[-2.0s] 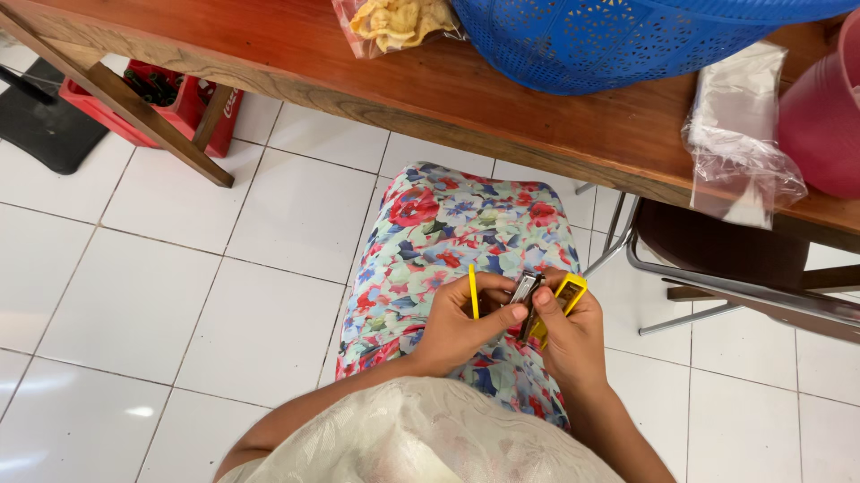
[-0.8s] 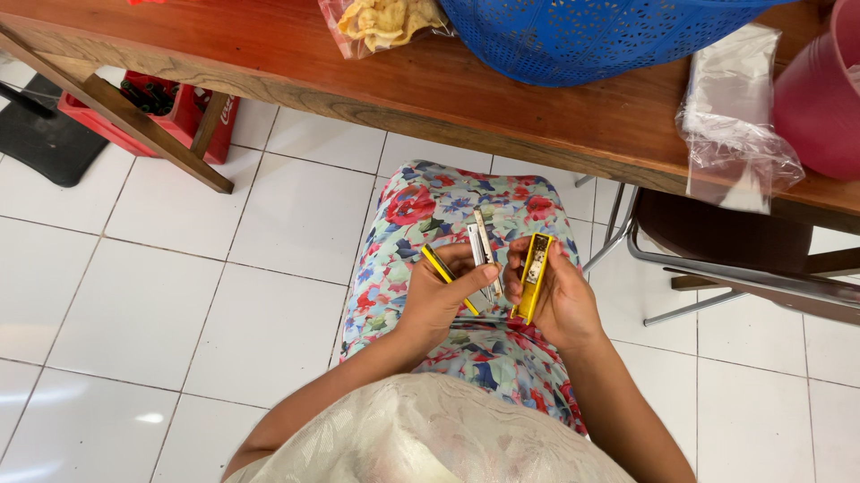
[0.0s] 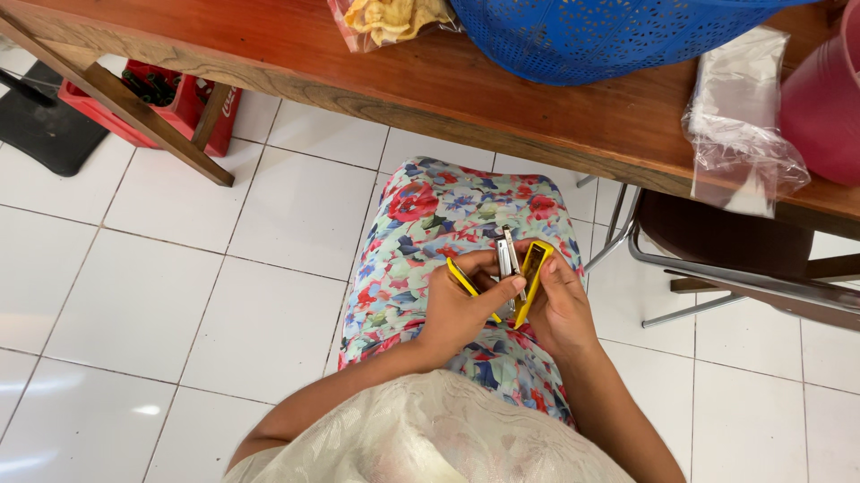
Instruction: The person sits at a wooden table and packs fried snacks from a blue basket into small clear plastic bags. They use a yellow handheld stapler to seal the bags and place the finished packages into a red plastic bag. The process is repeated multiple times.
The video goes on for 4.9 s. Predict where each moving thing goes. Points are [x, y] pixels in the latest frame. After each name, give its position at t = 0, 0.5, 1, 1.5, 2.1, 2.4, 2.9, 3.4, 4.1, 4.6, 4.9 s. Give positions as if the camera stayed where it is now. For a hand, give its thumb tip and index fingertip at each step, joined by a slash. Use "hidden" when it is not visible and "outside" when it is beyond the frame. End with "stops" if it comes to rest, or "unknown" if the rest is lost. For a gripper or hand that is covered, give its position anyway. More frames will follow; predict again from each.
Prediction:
yellow handheld stapler: [513, 279] [521, 281] [520, 285] [526, 292] [521, 291] [517, 287] [512, 282] [504, 275] [513, 276] [511, 262] [514, 258]
left hand: [518, 282]/[516, 263] [525, 293]/[521, 277] [521, 299]/[517, 287] [522, 316]/[517, 299] [519, 309]/[512, 297] [519, 299]/[513, 288] [520, 285]/[514, 279] [508, 273]/[510, 276] [513, 273]/[512, 273] [510, 258]/[511, 255] [513, 243]/[512, 254]
right hand: [554, 260]/[522, 249] [574, 261]/[539, 244] [546, 274]/[530, 250] [552, 278]/[528, 255] [540, 274]/[517, 258] [534, 275]/[530, 234] [530, 262]/[529, 231] [516, 248]/[517, 226] [528, 241]/[516, 236] [517, 239]/[513, 216] [522, 235]/[519, 214]

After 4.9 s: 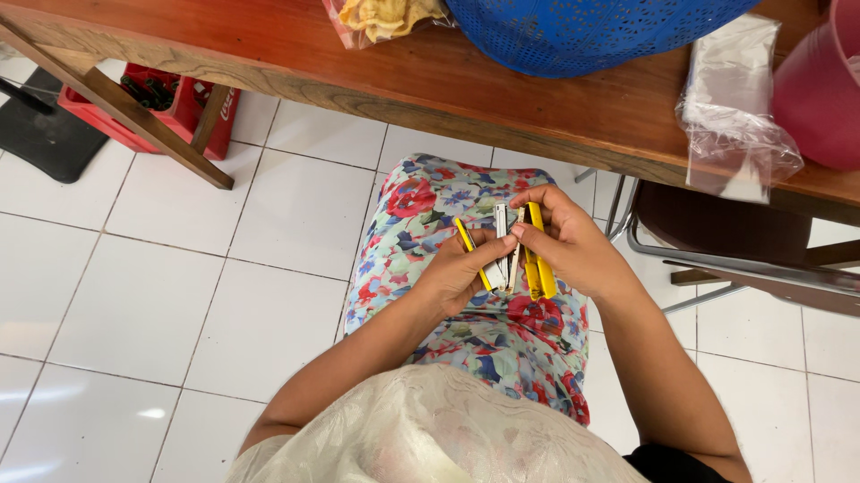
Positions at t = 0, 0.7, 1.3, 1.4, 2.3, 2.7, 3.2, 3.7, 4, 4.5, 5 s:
yellow handheld stapler: [508, 252] [509, 242] [501, 245] [501, 247] [496, 233] [490, 223] [487, 220] [489, 220] [489, 221] [502, 223] [497, 223]
left hand: [508, 237]/[507, 248] [504, 228]/[509, 243] [491, 232]/[506, 247] [490, 233]/[507, 244] [485, 220]/[504, 224] [479, 210]/[498, 218] [478, 206]/[496, 211] [478, 207]/[495, 209] [479, 208]/[497, 211] [492, 209]/[512, 219] [487, 211]/[504, 214]
right hand: [516, 228]/[513, 208] [513, 222]/[514, 200] [505, 229]/[507, 201] [510, 217]/[504, 196] [508, 206]/[493, 186] [499, 205]/[496, 175] [493, 196]/[492, 167] [495, 201]/[492, 173] [498, 200]/[492, 174] [516, 202]/[514, 171] [508, 197]/[521, 186]

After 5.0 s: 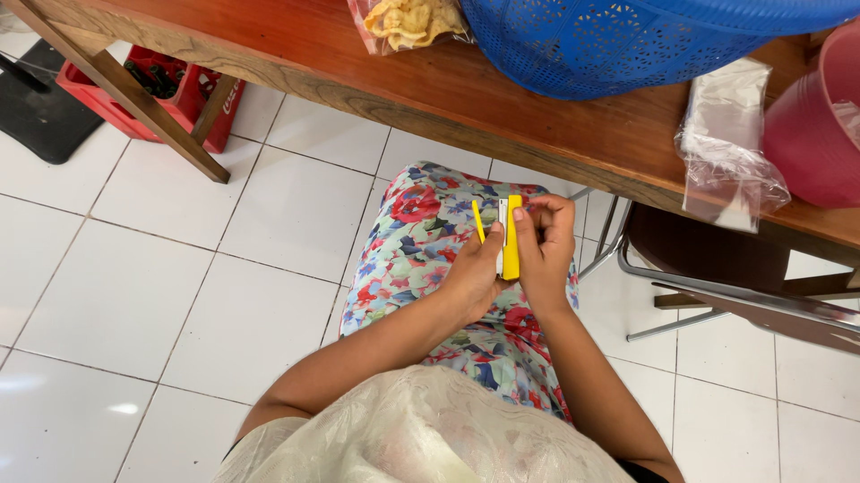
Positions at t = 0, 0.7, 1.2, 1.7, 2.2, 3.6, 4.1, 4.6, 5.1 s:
yellow handheld stapler: [505, 239] [478, 219] [483, 234] [495, 231] [528, 254] [758, 250] [726, 249] [762, 249] [556, 230]
small clear bag of fried snacks: [410, 21] [410, 21] [410, 21] [410, 21] [410, 21] [410, 21] [410, 21] outside [454, 273]
left hand: [495, 226]/[511, 231] [462, 212]/[492, 213] [472, 245]/[495, 218] [492, 248]/[500, 214] [541, 291]/[527, 226] [671, 249]/[683, 236] [324, 13]/[316, 34] [327, 12]/[322, 6] [475, 237]/[474, 215]
right hand: [520, 214]/[533, 205] [479, 262]/[512, 214] [495, 268]/[520, 236] [502, 267]/[530, 238] [536, 295]/[521, 259] [745, 237]/[768, 240] [702, 231]/[719, 235] [725, 215]/[739, 219] [502, 239]/[526, 228]

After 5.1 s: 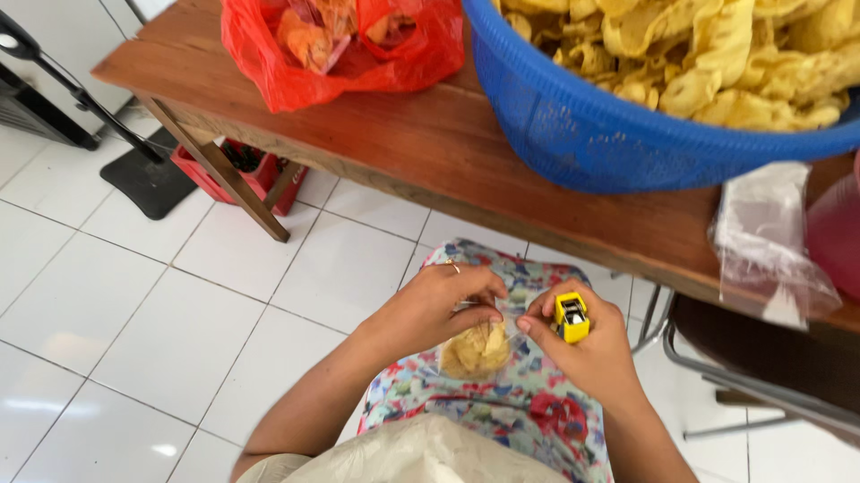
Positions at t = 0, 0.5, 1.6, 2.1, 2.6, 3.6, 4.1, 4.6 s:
yellow handheld stapler: [572, 317] [578, 350] [577, 340] [569, 340] [569, 336] [609, 348] [590, 347] [553, 350]
small clear bag of fried snacks: [476, 346] [494, 363] [531, 375] [529, 369] [523, 366] [508, 379] [502, 420] [466, 318]
left hand: [496, 317]/[496, 296] [481, 339]/[481, 330] [531, 376]/[527, 365] [537, 374]/[528, 349] [535, 370]/[527, 347] [508, 340]/[519, 333] [553, 382]/[553, 338] [530, 368]/[546, 348]
right hand: [522, 319]/[544, 312] [537, 356]/[557, 349] [602, 309]/[580, 324] [593, 304]/[574, 329] [585, 302]/[569, 327] [661, 310]/[613, 332] [639, 305]/[599, 329] [587, 314]/[556, 323]

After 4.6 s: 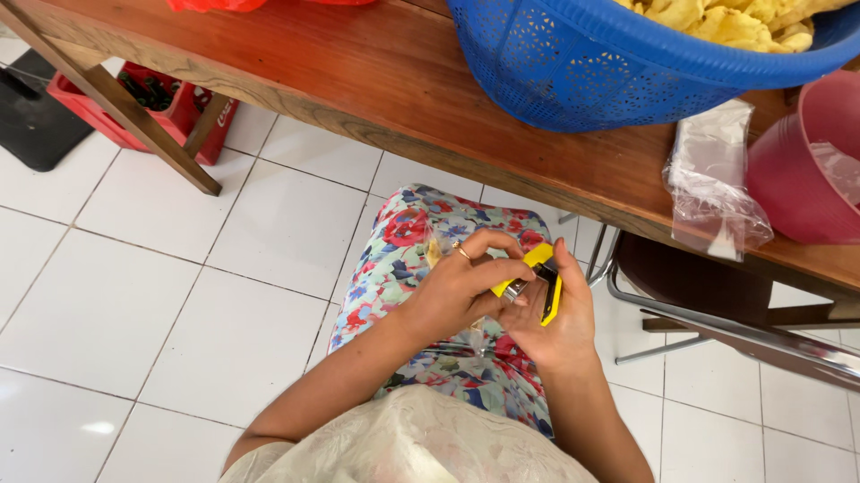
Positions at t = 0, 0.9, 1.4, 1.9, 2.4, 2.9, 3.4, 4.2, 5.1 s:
yellow handheld stapler: [532, 279] [451, 341] [428, 337] [428, 326] [413, 323] [406, 335] [436, 315] [456, 324] [436, 330]
small clear bag of fried snacks: [438, 255] [364, 267] [341, 280] [385, 382] [393, 374] [388, 385] [407, 379] [375, 298] [372, 284]
left hand: [509, 298]/[528, 274] [457, 366]/[468, 302] [437, 371]/[439, 293] [430, 336]/[428, 278] [403, 317]/[389, 286] [371, 326]/[377, 293] [422, 325]/[418, 271] [445, 340]/[435, 307] [422, 352]/[399, 321]
right hand: [564, 241]/[534, 252] [473, 342]/[474, 326] [448, 335]/[448, 327] [476, 301]/[480, 292] [408, 355]/[423, 301] [403, 342]/[427, 333] [452, 308]/[467, 306] [467, 322]/[473, 306] [509, 334]/[518, 312]

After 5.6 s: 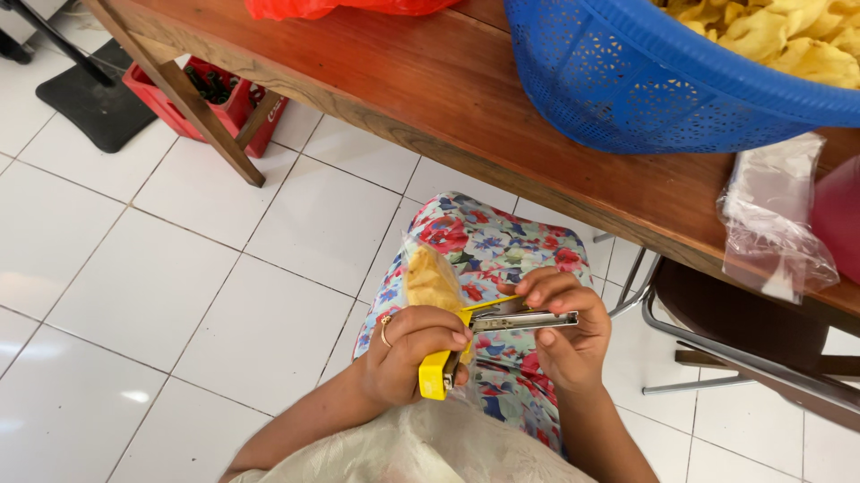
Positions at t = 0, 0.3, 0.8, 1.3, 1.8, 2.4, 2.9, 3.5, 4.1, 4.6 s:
yellow handheld stapler: [484, 333] [496, 324] [561, 293] [603, 267] [655, 260] [629, 263] [598, 262] [579, 266] [565, 252] [526, 234]
small clear bag of fried snacks: [431, 282] [444, 275] [519, 241] [570, 219] [611, 201] [580, 208] [557, 218] [541, 223] [532, 218] [497, 205]
left hand: [473, 361]/[455, 335] [493, 354]/[476, 325] [544, 315]/[546, 288] [583, 297]/[589, 265] [643, 288]/[662, 269] [608, 289]/[624, 264] [580, 281]/[584, 252] [558, 275]/[555, 255] [548, 263]/[539, 242] [516, 251]/[502, 229]
right hand: [540, 333]/[550, 308] [558, 331]/[570, 292] outside outside [668, 279]/[695, 258] [713, 280]/[749, 278] outside [852, 203]/[837, 198] [846, 217]/[836, 209] outside

